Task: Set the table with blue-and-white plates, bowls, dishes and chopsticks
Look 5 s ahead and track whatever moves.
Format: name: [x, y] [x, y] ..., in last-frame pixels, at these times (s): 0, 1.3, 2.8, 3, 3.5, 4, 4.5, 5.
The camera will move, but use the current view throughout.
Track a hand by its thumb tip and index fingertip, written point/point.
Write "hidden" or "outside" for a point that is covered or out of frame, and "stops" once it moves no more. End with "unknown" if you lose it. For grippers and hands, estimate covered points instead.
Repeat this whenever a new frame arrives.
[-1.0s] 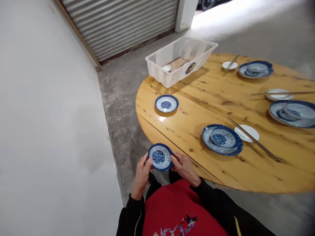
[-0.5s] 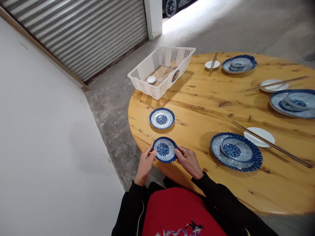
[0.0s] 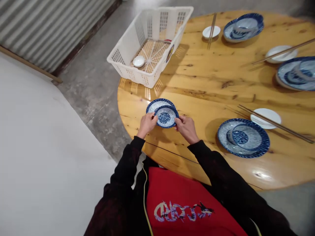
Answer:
blue-and-white bowl: [166, 117] [162, 111] [159, 107] stops
left hand: [156, 117]/[155, 121] [154, 106]/[155, 108] outside outside outside unknown
right hand: [176, 119]/[176, 124] [168, 117]/[168, 119] outside outside unknown

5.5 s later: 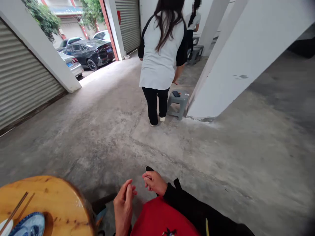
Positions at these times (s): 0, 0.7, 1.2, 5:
left hand: [131, 185]/[132, 181] [105, 140]/[108, 141] [68, 145]/[72, 143] outside
right hand: [144, 180]/[141, 180] [114, 144]/[114, 148] [80, 141]/[86, 143] outside

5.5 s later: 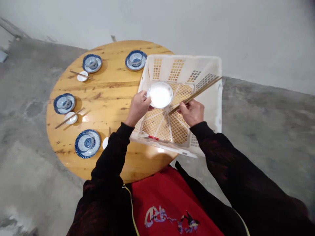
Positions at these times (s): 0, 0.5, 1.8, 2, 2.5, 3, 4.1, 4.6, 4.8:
small white dish: [160, 94] [99, 167] outside outside outside outside [40, 34] [76, 20] [85, 14]
pair of wooden chopsticks: [195, 95] [167, 135] [19, 168] [16, 160] [15, 130] [15, 108] [47, 46] [78, 35] [86, 27]
left hand: [151, 99]/[152, 100] [97, 167]/[100, 168] outside/[4, 195] outside/[2, 187] outside/[2, 138] [3, 106]/[11, 109] [44, 37]/[49, 42] [78, 22]/[85, 28] [87, 17]/[92, 23]
right hand: [179, 103]/[179, 105] [158, 146]/[161, 145] [9, 169]/[23, 169] [6, 161]/[21, 161] unknown

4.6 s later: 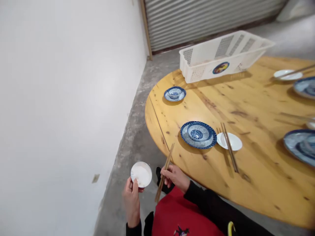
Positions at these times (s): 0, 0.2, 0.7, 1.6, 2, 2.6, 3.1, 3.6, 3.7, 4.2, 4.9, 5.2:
small white dish: [141, 174] [134, 152] [146, 117] [182, 103] [183, 103] stops
pair of wooden chopsticks: [165, 173] [151, 152] [161, 131] [175, 117] [175, 115] [172, 111] [179, 105] stops
left hand: [136, 178]/[135, 177] [131, 156]/[132, 158] [143, 120]/[145, 121] [178, 106]/[179, 107] [179, 105]/[179, 107] [180, 106]/[178, 108] [166, 104]/[164, 111] [166, 105]/[163, 112] [166, 105]/[163, 113] [167, 107]/[163, 113] stops
right hand: [160, 173]/[162, 176] [148, 151]/[149, 155] [155, 127]/[158, 132] [169, 110]/[168, 118] [170, 109]/[169, 116] [168, 106]/[168, 112] [175, 102]/[175, 105] [175, 103]/[174, 105] [175, 103]/[174, 106] [176, 103]/[173, 107] [173, 103]/[171, 108] [172, 106]/[170, 108]

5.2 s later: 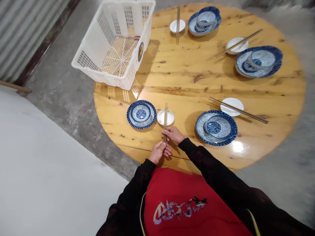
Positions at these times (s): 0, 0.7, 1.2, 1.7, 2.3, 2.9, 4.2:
left hand: [168, 141]/[168, 146] [167, 138]/[167, 143] [166, 136]/[167, 142] [166, 136]/[165, 141] [148, 146]/[149, 150] [162, 123]/[157, 119] [164, 116]/[161, 114]
right hand: [160, 131]/[164, 136] [159, 127]/[163, 134] [162, 128]/[166, 136] [164, 130]/[166, 136] [171, 140]/[172, 144] [173, 148]/[174, 151] [201, 173]/[197, 171]

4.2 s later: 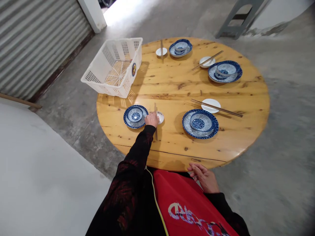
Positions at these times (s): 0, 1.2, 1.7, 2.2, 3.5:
left hand: [157, 117]/[154, 116] [144, 129]/[145, 129] [159, 137]/[160, 139] unknown
right hand: [191, 164]/[190, 165] [189, 155]/[187, 158] [203, 146]/[199, 151] [231, 134]/[222, 137] [220, 136]/[218, 139]

